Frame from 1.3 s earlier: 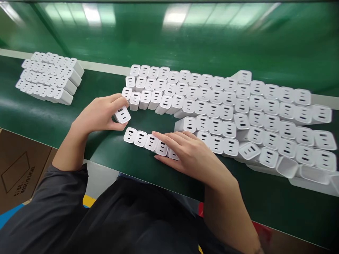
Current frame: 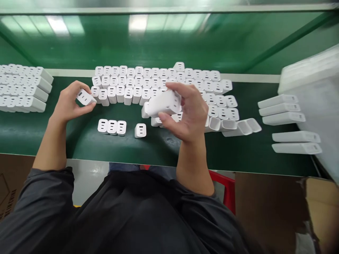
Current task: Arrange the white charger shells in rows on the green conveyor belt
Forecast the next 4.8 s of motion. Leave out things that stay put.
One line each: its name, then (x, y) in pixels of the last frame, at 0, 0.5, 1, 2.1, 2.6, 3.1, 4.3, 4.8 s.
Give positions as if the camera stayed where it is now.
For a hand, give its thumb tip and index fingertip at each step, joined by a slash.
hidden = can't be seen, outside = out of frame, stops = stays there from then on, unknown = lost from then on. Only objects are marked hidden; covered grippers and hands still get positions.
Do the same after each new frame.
white charger shell: (85, 97) (142, 159) (147, 154) (206, 145) (281, 140) (285, 143) stops
white charger shell: (164, 103) (160, 152) (160, 157) (223, 153) (313, 138) (285, 131) stops
white charger shell: (103, 126) (103, 126) (103, 126) (103, 126) (103, 126) (103, 126) hidden (77, 125)
white charger shell: (121, 127) (121, 127) (121, 127) (121, 127) (121, 127) (121, 127) (109, 125) (103, 123)
white charger shell: (140, 130) (140, 130) (140, 130) (140, 130) (140, 130) (140, 130) (119, 123) (109, 125)
white charger shell: (160, 118) (160, 118) (160, 118) (160, 118) (160, 118) (160, 118) (160, 118) (156, 123)
white charger shell: (170, 119) (170, 119) (170, 119) (170, 119) (170, 119) (170, 119) (170, 119) (166, 125)
white charger shell: (296, 137) (296, 137) (296, 137) (296, 137) (299, 137) (302, 138) (317, 136) (317, 136)
left hand: (97, 102)/(89, 94) (147, 165)/(155, 150) (149, 164)/(152, 147) (144, 165)/(146, 143) (144, 161)/(146, 141) (139, 159)/(142, 154) (118, 129)/(118, 116) (120, 135)/(122, 115)
right hand: (158, 109)/(159, 85) (159, 157)/(155, 141) (157, 162)/(155, 144) (202, 152)/(212, 138) (270, 132)/(299, 128) (277, 136)/(313, 127) (147, 139)/(145, 123) (159, 135)/(155, 121)

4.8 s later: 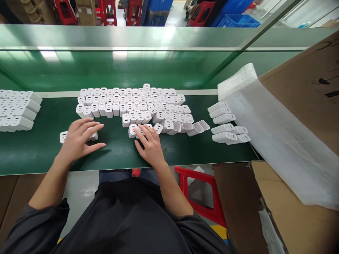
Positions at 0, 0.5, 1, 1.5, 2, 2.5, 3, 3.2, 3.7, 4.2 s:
white charger shell: (133, 131) (126, 138) stops
white charger shell: (141, 131) (134, 137) (132, 139) (131, 139) (132, 141) (132, 141) (170, 147) (202, 145) (233, 143) (230, 132)
white charger shell: (149, 128) (142, 135) (140, 138) stops
white charger shell: (158, 128) (151, 135) (148, 140) stops
left hand: (103, 143)/(104, 126) (134, 149)/(135, 127) (134, 146)/(135, 132) (133, 148)/(135, 130) (128, 148)/(136, 129) (128, 151)/(135, 129) (127, 149)/(133, 126) (128, 147)/(132, 127) (128, 146)/(132, 126) (128, 143)/(131, 125)
right hand: (136, 140)/(132, 129) (149, 143)/(150, 128) (144, 145)/(146, 130) (144, 146)/(147, 130) (144, 147)/(144, 132) (137, 152)/(139, 135) (166, 153)/(173, 136) (199, 148)/(213, 141) (222, 138)/(242, 137) (221, 127)/(234, 122)

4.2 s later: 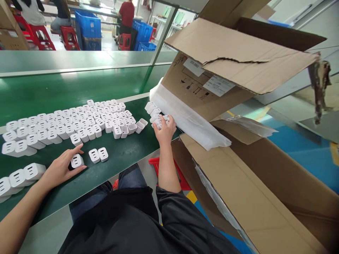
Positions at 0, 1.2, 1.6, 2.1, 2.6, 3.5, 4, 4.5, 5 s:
right hand: (154, 122)/(159, 116) (165, 117)/(164, 114) (165, 119)/(166, 114) (164, 115)/(163, 111) (157, 107)/(157, 107) (139, 111)/(138, 104) (136, 107)/(136, 98) (145, 111)/(142, 107) (136, 106)/(132, 103)

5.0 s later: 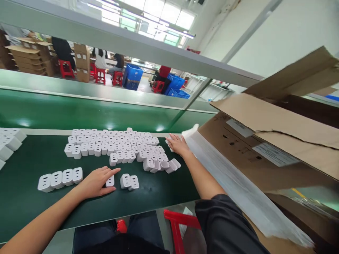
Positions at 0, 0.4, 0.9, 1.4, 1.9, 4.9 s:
white charger shell: (110, 181) (110, 181) (112, 181) (112, 182) hidden (52, 177)
white charger shell: (126, 181) (126, 181) (126, 181) (119, 182) (122, 185) (65, 173)
white charger shell: (134, 182) (134, 182) (133, 182) (127, 184) (128, 184) (75, 176)
left hand: (114, 186)/(119, 169) (114, 188)/(119, 169) (116, 190)/(120, 167) (116, 191)/(121, 168) (129, 197)/(128, 174) (128, 184)/(131, 179)
right hand: (169, 142)/(164, 138) (169, 146)/(168, 136) (129, 194)/(130, 171) (119, 190)/(119, 172) (134, 179)/(132, 164) (106, 178)/(103, 179)

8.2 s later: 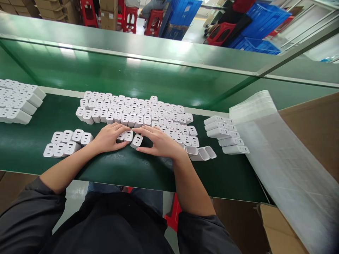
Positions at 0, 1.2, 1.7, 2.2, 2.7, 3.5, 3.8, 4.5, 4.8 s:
white charger shell: (121, 135) (116, 136) (116, 137) hidden hidden hidden hidden hidden (102, 132)
white charger shell: (137, 141) (132, 139) (131, 139) (133, 140) (123, 139) (121, 138) (121, 138) (121, 138) hidden
white charger shell: hidden (140, 141) (140, 141) (141, 142) (131, 138) stops
white charger shell: hidden (155, 126) (155, 126) (155, 126) (155, 126) (147, 135) (142, 136) (136, 138) (136, 139)
left hand: (129, 141)/(130, 131) (115, 125)/(121, 121) (120, 126)/(125, 124) (138, 149)/(144, 136) (129, 144)/(133, 135) (129, 142)/(130, 133) (128, 142)/(130, 134) (128, 144)/(130, 135) (133, 147)/(134, 131)
right hand: (138, 146)/(131, 132) (133, 147)/(126, 130) (133, 147)/(128, 129) (163, 115)/(157, 114) (165, 126)/(157, 124) (148, 137)/(145, 133) (149, 136)/(139, 133) (138, 144)/(130, 128) (161, 126)/(154, 124)

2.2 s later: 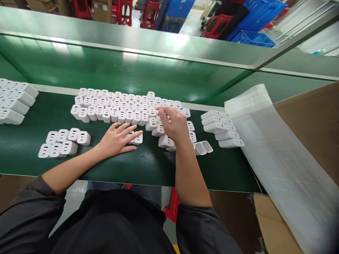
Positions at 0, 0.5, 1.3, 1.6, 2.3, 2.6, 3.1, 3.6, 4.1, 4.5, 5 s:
white charger shell: (131, 138) (120, 136) (118, 136) (118, 136) (118, 136) hidden hidden hidden hidden hidden hidden
white charger shell: (138, 139) (129, 136) (126, 137) (126, 137) (126, 137) (126, 137) (126, 137) (126, 137) (126, 137) (126, 137) hidden
white charger shell: (151, 123) (151, 123) (144, 132) (140, 134) (134, 135) (133, 136) (133, 136) (133, 136) (133, 136) (133, 136) (125, 136)
white charger shell: (158, 131) (158, 131) (158, 131) (158, 131) (158, 131) (158, 131) (151, 132) (145, 134) (143, 137) (142, 137) (133, 137)
left hand: (136, 146)/(141, 133) (127, 142)/(131, 132) (126, 140)/(127, 131) (126, 139)/(127, 131) (126, 142)/(127, 132) (131, 144)/(131, 128) (130, 140)/(134, 132) (130, 141)/(134, 132) (131, 143)/(132, 129) (130, 144)/(129, 128) (127, 143)/(125, 129)
right hand: (160, 111)/(154, 110) (163, 122)/(154, 121) (145, 134)/(142, 130) (147, 133)/(137, 130) (136, 142)/(127, 125) (158, 123)/(151, 120) (148, 136)/(146, 128) (145, 139)/(139, 131) (141, 143)/(134, 129) (138, 145)/(131, 129) (131, 145)/(129, 132)

